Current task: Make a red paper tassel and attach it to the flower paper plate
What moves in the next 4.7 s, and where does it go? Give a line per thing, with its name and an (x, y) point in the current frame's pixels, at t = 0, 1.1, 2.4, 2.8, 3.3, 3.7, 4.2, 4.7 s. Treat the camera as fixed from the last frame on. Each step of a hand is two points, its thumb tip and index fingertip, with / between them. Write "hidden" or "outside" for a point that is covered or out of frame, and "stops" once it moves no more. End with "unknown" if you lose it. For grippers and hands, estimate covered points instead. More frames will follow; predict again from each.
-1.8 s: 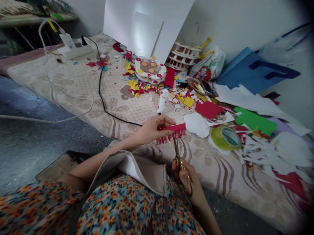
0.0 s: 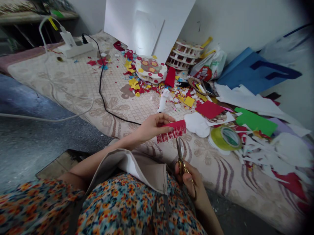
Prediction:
right hand: (186, 173)/(178, 177) (184, 170)/(178, 176) (183, 170)/(178, 175) (181, 168)/(177, 174) stops

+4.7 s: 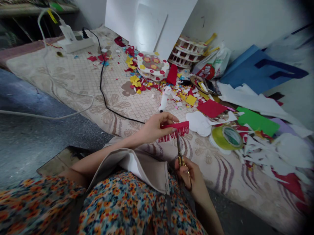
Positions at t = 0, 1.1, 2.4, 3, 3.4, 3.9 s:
gold-handled scissors: (181, 158) (182, 158) (181, 156) (181, 155) (181, 157) (223, 149)
right hand: (182, 166)/(177, 172) (184, 165)/(179, 172) (181, 160)/(179, 171) (180, 160)/(179, 170) (181, 163)/(176, 169) (205, 149)/(205, 151)

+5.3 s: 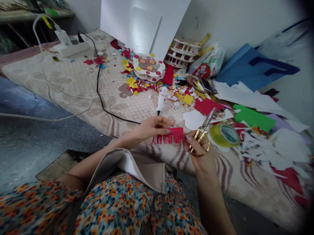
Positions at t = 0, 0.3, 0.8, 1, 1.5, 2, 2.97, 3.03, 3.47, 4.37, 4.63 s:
gold-handled scissors: (202, 131) (198, 131) (195, 131) (194, 131) (192, 131) (191, 131) (190, 132) (190, 132) (196, 142) (197, 133) (197, 131)
right hand: (187, 136)/(190, 137) (182, 138)/(187, 137) (178, 139)/(183, 137) (178, 139)/(183, 138) (176, 140)/(182, 138) (175, 141)/(181, 139) (175, 141)/(180, 140) (176, 140)/(181, 140) (193, 150)/(186, 149) (181, 139)/(184, 137) (179, 138)/(184, 135)

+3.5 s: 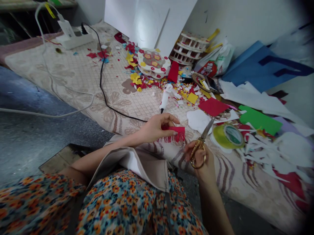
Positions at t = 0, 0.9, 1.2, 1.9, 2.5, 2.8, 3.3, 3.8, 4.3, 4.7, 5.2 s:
gold-handled scissors: (201, 142) (201, 132) (202, 130) (198, 131) (196, 132) (195, 132) (195, 133) (195, 132) (195, 131) (199, 132) (199, 133)
left hand: (177, 134)/(179, 125) (179, 135)/(179, 127) (178, 136)/(178, 128) (176, 138)/(178, 129) (177, 140)/(178, 129) (177, 140)/(178, 128) (177, 140)/(178, 129) (178, 140)/(179, 129) (178, 140)/(179, 130) (175, 138)/(178, 129) (174, 137)/(176, 129)
right hand: (197, 149)/(190, 149) (185, 138)/(188, 136) (183, 137)/(188, 134) (180, 139)/(185, 137) (177, 141)/(178, 136) (178, 141)/(178, 136) (177, 141)/(177, 137) (178, 140)/(178, 137) (177, 141)/(179, 137) (181, 139)/(184, 137) (184, 138)/(187, 137)

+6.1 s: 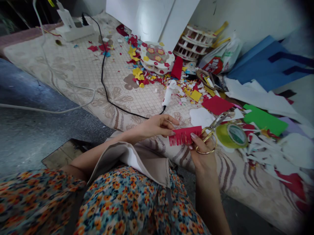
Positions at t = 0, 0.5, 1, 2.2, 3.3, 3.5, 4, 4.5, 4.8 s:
red fringed paper strip: (185, 136) (186, 136) (187, 136) (184, 127) (180, 114) stops
gold-handled scissors: (210, 131) (209, 131) (210, 131) (204, 124) stops
left hand: (175, 136)/(178, 126) (176, 136)/(178, 126) (175, 138)/(179, 126) (176, 128)/(176, 120) (169, 125)/(174, 123) (170, 124)/(176, 121) (173, 124)/(176, 123) (172, 121)/(173, 124) (172, 121)/(173, 123)
right hand: (191, 134)/(198, 134) (191, 134)/(199, 135) (192, 135)/(200, 136) (194, 121)/(191, 121) (179, 128)/(176, 121) (179, 130)/(175, 127) (184, 125)/(180, 124) (180, 124)/(178, 124) (180, 123)/(178, 125)

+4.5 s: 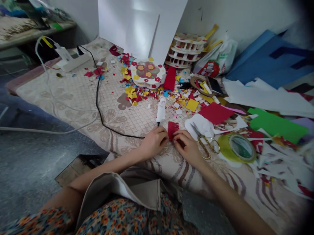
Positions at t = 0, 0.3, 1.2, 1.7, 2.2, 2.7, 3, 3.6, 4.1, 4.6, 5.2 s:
red fringed paper strip: (173, 130) (173, 129) (173, 130) (173, 130) (173, 130) (172, 130) (173, 130) (172, 131) (172, 131) (173, 131) (172, 142)
left hand: (167, 139)/(168, 141) (167, 138)/(168, 141) (167, 138)/(168, 141) (167, 140)/(169, 142) (168, 139)/(169, 142) (168, 139)/(169, 142) (168, 139)/(169, 141) (167, 141)/(172, 142) (166, 149)/(171, 144) (164, 144)/(171, 140) (174, 142)/(175, 143)

